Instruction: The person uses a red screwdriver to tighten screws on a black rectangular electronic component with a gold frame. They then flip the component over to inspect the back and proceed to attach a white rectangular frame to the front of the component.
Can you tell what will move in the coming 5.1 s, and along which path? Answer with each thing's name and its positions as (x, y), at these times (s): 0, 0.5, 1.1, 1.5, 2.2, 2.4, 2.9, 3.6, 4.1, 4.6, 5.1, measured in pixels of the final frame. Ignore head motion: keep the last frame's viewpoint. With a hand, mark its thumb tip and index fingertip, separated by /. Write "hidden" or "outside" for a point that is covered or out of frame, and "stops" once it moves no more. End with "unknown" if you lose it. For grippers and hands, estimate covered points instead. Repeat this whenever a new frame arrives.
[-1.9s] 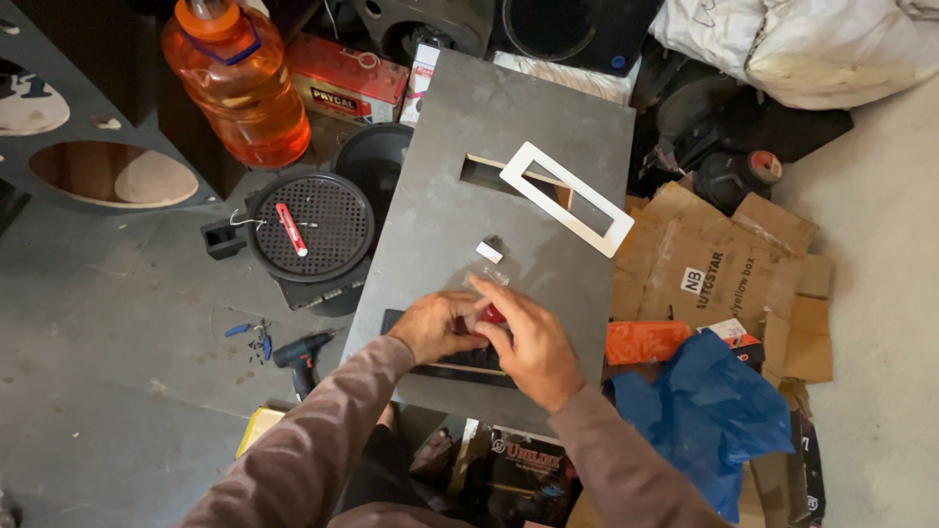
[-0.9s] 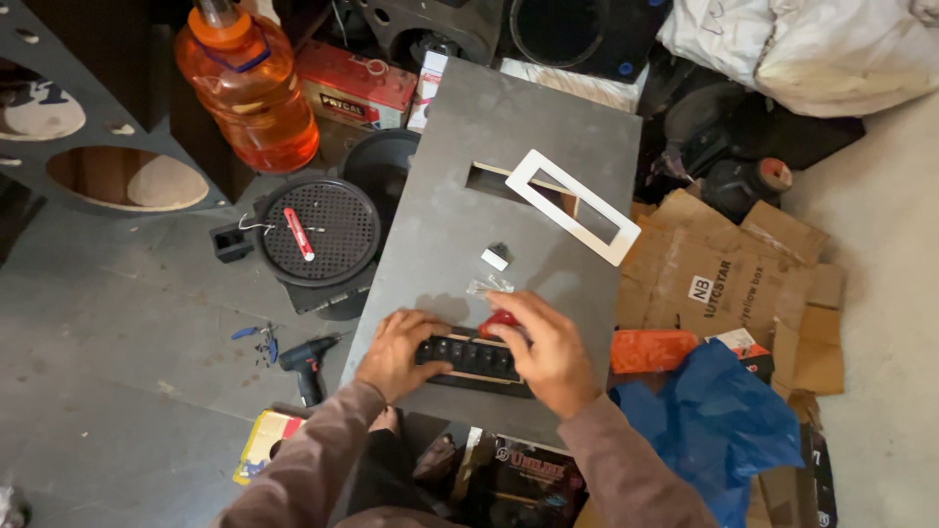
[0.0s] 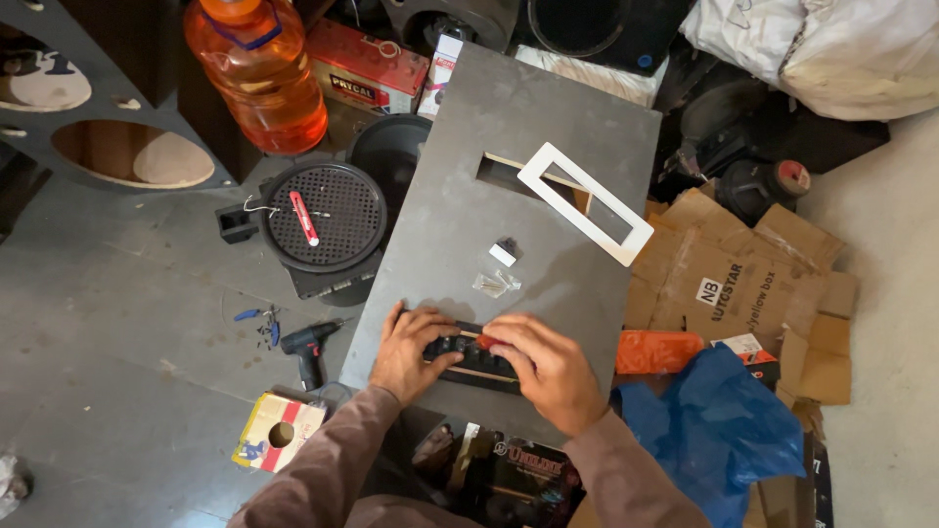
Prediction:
red-handled screwdriver: (489, 342) (487, 348) (476, 348) (467, 340) (456, 331) (461, 337) hidden hidden hidden hidden hidden
right hand: (499, 349)/(491, 330) (503, 360)/(490, 344) (479, 350)/(462, 333) (487, 345)/(448, 326) (452, 345)/(486, 335) (447, 346)/(484, 345) (464, 361)/(448, 338) (463, 366)/(447, 347) (467, 351)/(456, 344) (439, 365)/(450, 350) (440, 366)/(460, 343)

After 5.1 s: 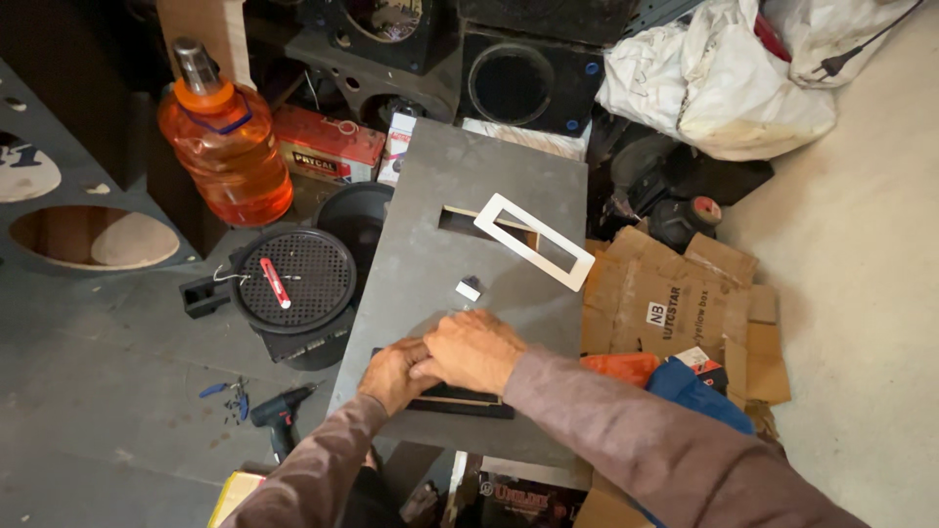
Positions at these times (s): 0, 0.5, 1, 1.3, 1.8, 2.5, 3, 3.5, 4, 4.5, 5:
black switch panel with gold frame: (443, 386) (445, 388) (446, 385) (442, 374) (452, 368) (452, 366) (444, 365) (454, 381) stops
red-handled screwdriver: hidden hidden (447, 355) (445, 349) (456, 342) (456, 350) (438, 338) (449, 353) (461, 368) (465, 369) (459, 363)
left hand: (439, 376)/(438, 356) (435, 379)/(444, 367) (390, 379)/(392, 341) (397, 385)/(390, 349) (429, 380)/(426, 349) (427, 377)/(426, 357) (428, 374)/(426, 354) (418, 387)/(403, 317) (408, 421)/(406, 346) (406, 414)/(409, 354) (407, 414)/(409, 355)
right hand: (428, 379)/(444, 360) (439, 382)/(432, 356) (443, 352)/(460, 347) (439, 343)/(455, 345) (454, 340)/(462, 342) (455, 350)/(465, 348) (429, 335)/(445, 339) (441, 351)/(453, 351) (461, 365)/(466, 363) (464, 363)/(474, 363) (466, 367)/(462, 356)

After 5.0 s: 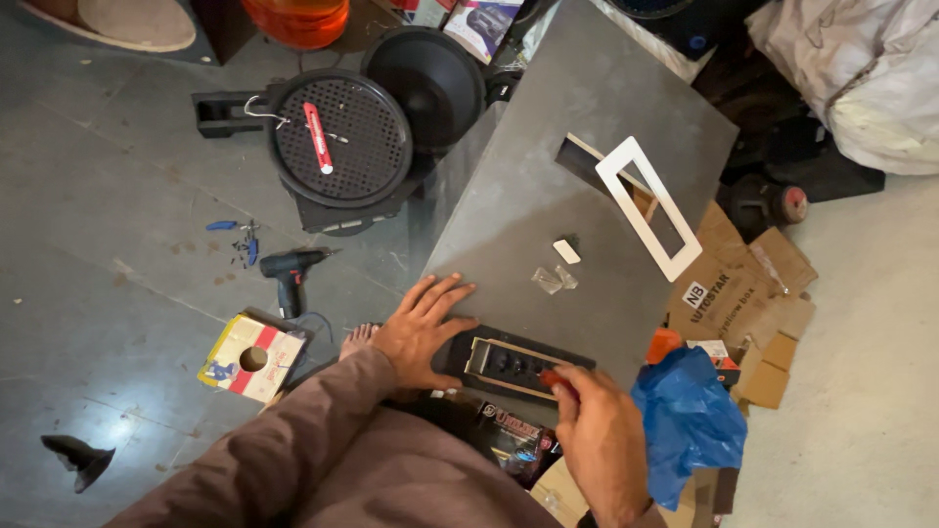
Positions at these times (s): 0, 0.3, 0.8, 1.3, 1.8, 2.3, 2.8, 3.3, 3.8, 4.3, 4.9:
left hand: (458, 385)/(476, 321) (458, 383)/(477, 320) (460, 383)/(478, 319) (532, 386)/(546, 365) (534, 392)/(530, 373) (508, 391)/(539, 344) stops
right hand: (561, 388)/(556, 369) (548, 394)/(571, 367) (541, 395)/(563, 375) (557, 397)/(549, 377) (562, 383)/(578, 391) (573, 410)/(563, 384) (561, 412)/(555, 381) (559, 402)/(548, 380) (560, 405)/(549, 378) (549, 411)/(546, 375) (557, 408)/(560, 383)

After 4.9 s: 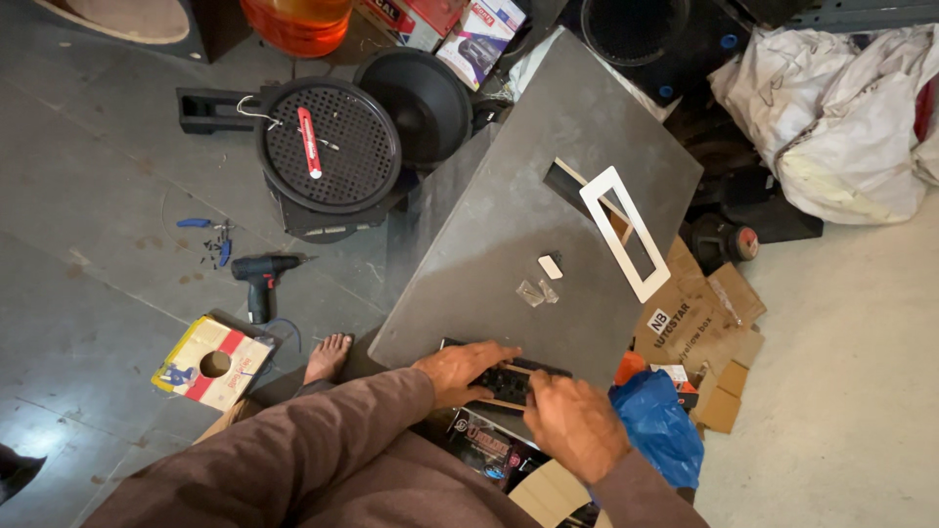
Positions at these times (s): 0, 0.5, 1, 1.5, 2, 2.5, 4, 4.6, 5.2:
left hand: (489, 397)/(519, 348) (489, 397)/(520, 349) (487, 398)/(519, 351) (488, 399)/(519, 350) (488, 400)/(520, 352) (459, 410)/(490, 350) (464, 399)/(482, 360) stops
right hand: (532, 414)/(536, 390) (536, 408)/(534, 396) (534, 416)/(524, 393) (529, 419)/(521, 389) (535, 417)/(526, 389) (531, 400)/(535, 395) (522, 398)/(524, 388) (529, 405)/(522, 395) (535, 396)/(523, 384)

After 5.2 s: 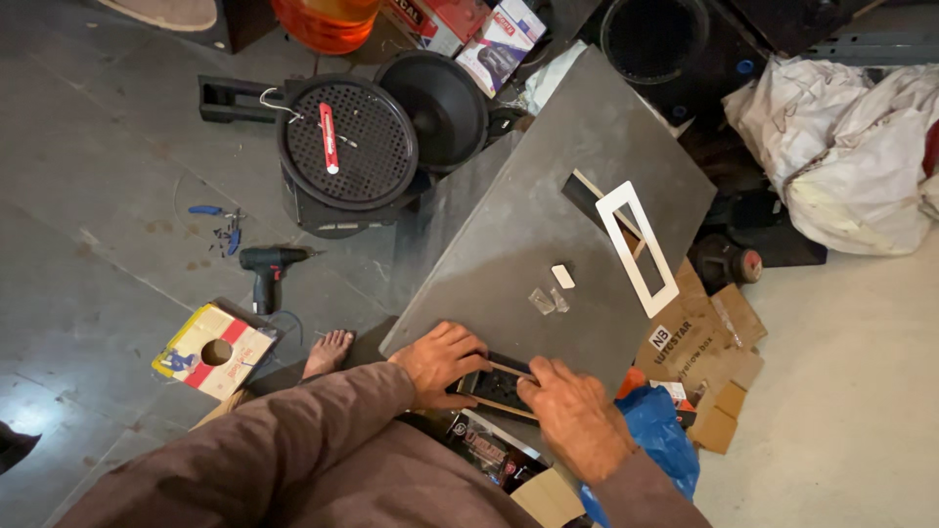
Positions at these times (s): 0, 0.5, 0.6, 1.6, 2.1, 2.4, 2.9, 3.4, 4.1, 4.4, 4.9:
black switch panel with gold frame: (508, 387) (507, 387) (510, 388) (575, 375) (600, 359) (619, 364) (619, 371) (605, 368) (605, 377) (600, 378) (588, 379)
red-handled screwdriver: hidden hidden hidden (857, 441) outside outside hidden hidden outside outside outside
left hand: (471, 403)/(488, 366) (488, 413)/(507, 353) (485, 410)/(499, 353) (492, 366)/(495, 361) (729, 403)/(694, 397) (817, 419)/(771, 411) (857, 467)/(821, 441) (849, 465)/(837, 437) (814, 442)/(803, 423) (803, 454)/(801, 418) (739, 416)/(727, 384)
right hand: (542, 405)/(530, 392) (546, 410)/(535, 393) (586, 410)/(576, 385) (880, 505)/(871, 455) outside outside outside outside outside outside outside

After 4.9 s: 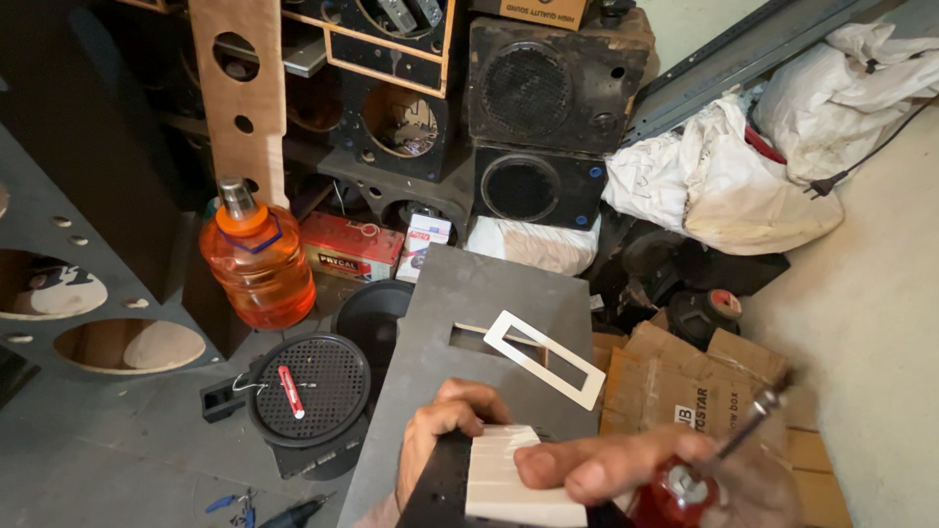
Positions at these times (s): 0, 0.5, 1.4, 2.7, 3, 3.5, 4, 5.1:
black switch panel with gold frame: (514, 478) (556, 413) (584, 408) (463, 514) (469, 512) (496, 489) (496, 489) hidden
red-handled screwdriver: (697, 472) (678, 329) (713, 381) (638, 526) outside outside (613, 479) hidden
left hand: (497, 443)/(471, 425) (559, 489)/(504, 408) (536, 517)/(546, 422) outside/(454, 468) (421, 506)/(423, 460) outside outside outside
right hand: (702, 449)/(605, 478) (661, 400)/(674, 328) (678, 457)/(717, 375) outside/(633, 515) outside (617, 525)/(624, 522) (610, 483)/(622, 480) (619, 524)/(632, 517)

